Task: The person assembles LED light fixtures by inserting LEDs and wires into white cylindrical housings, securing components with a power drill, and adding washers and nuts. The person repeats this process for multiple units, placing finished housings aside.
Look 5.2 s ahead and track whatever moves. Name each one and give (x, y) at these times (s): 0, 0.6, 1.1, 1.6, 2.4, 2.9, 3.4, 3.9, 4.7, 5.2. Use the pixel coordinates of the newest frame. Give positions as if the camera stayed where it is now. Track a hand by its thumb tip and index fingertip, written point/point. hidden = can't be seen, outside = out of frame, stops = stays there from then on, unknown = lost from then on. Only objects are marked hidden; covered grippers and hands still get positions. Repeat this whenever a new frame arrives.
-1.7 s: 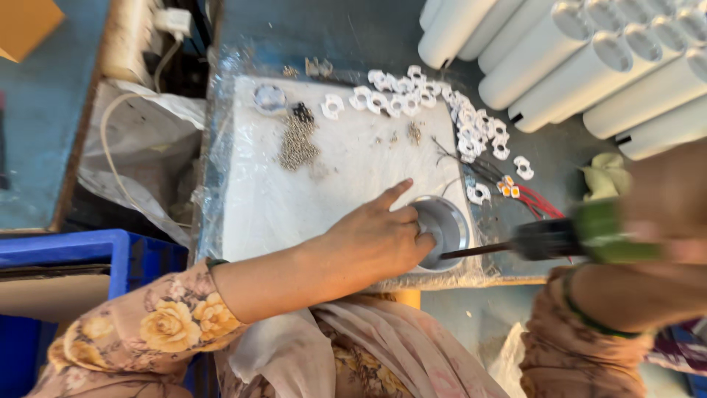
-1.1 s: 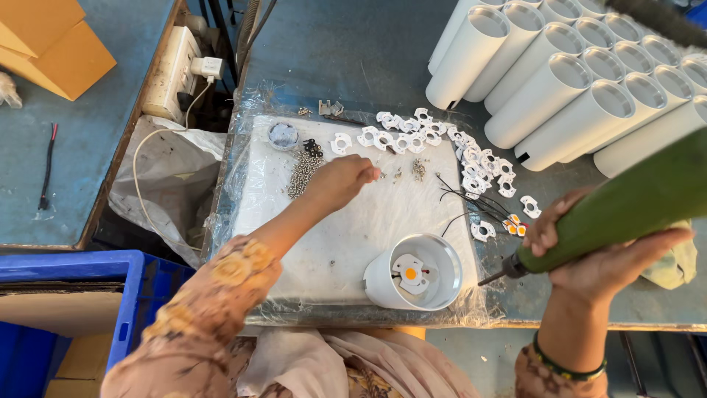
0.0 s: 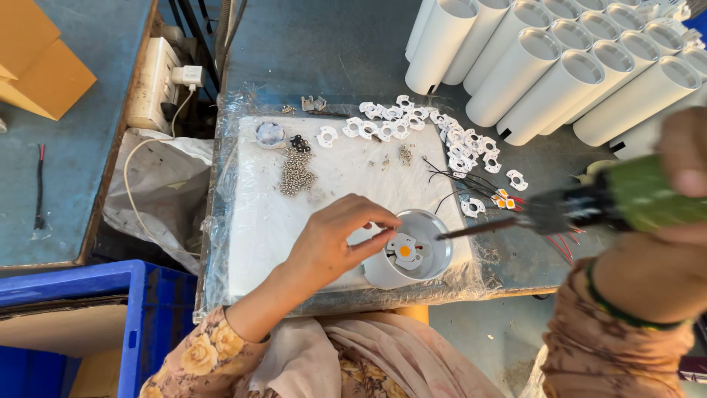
green electric screwdriver: (635, 197) (596, 193) (599, 186) (573, 163) (521, 163) (646, 123) (505, 85) outside stops
white cylindrical housing with LED: (408, 250) (408, 250) (408, 250) (415, 248) (414, 252) (418, 249) (412, 265) (328, 186) outside (327, 11)
small screw: (395, 229) (412, 239) (411, 238) (391, 245) (379, 241) hidden hidden hidden hidden hidden
left hand: (390, 238)/(392, 222) (403, 249)/(408, 215) (408, 248)/(412, 201) (406, 299)/(403, 204) (419, 294)/(409, 212) (418, 301)/(411, 206) (411, 314)/(405, 222) (336, 198)/(311, 157) outside (338, 38)/(305, 29)
right hand: outside/(655, 215) outside/(691, 191) outside/(677, 143) outside/(557, 178) (683, 211)/(492, 183) outside/(654, 85) (462, 107)/(462, 85) (450, 177)/(444, 169) (398, 237)/(404, 228) (401, 226)/(404, 225)

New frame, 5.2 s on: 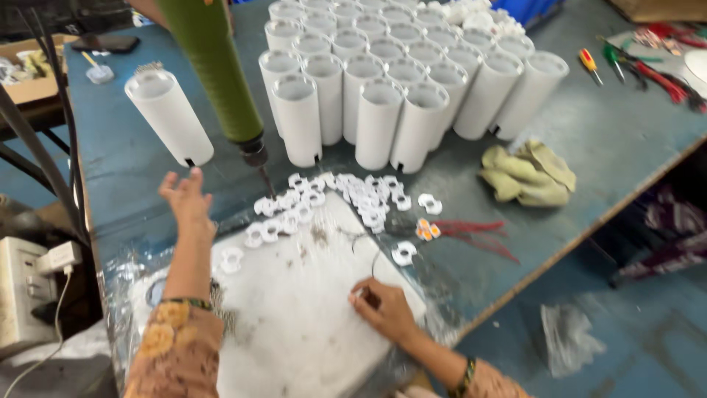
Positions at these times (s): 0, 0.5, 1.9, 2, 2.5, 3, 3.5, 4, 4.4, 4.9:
white cylindrical housing: (378, 124) (378, 124) (322, 368) (315, 367) (317, 369) (331, 361) (381, 294) (375, 307) (361, 323) (341, 328)
left hand: (203, 158)/(168, 160) (405, 239)/(394, 213) outside outside/(307, 384) (310, 389)/(314, 384) outside (98, 382)/(97, 379) (130, 358)/(100, 358) outside (371, 359)/(306, 305)
right hand: (354, 299)/(357, 295) (414, 289)/(422, 294) (318, 394)/(320, 314) (317, 391)/(315, 318) (313, 384)/(320, 319) (325, 373)/(329, 309) (369, 324)/(389, 265) (371, 337)/(384, 278) (359, 364)/(364, 314) (355, 360)/(350, 321)

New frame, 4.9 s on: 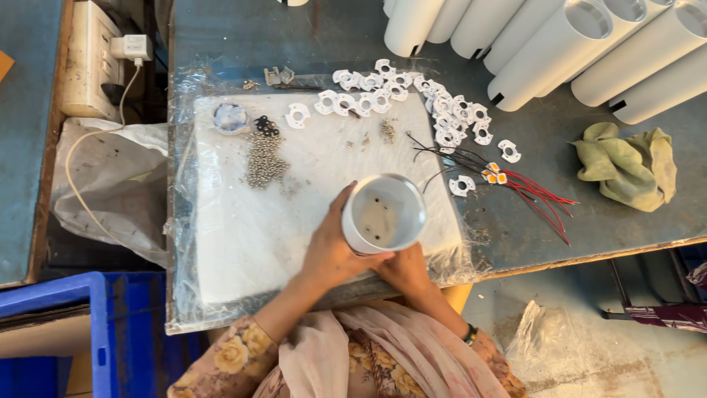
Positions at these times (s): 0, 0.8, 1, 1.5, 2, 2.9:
white cylindrical housing: (383, 217) (371, 203) stops
LED chip with red and black wires: hidden (493, 176) (493, 172) (583, 141) (294, 253) (236, 189)
left hand: (389, 259)/(351, 187) (334, 249)/(298, 186) (279, 261)/(262, 226) (258, 247)/(254, 226) (279, 273)/(274, 260) (230, 195)/(223, 191)
right hand: (365, 257)/(375, 224) (498, 167)/(501, 160) (492, 165)/(497, 160) (596, 156)/(604, 159) (311, 257)/(311, 252) (262, 115)/(259, 106)

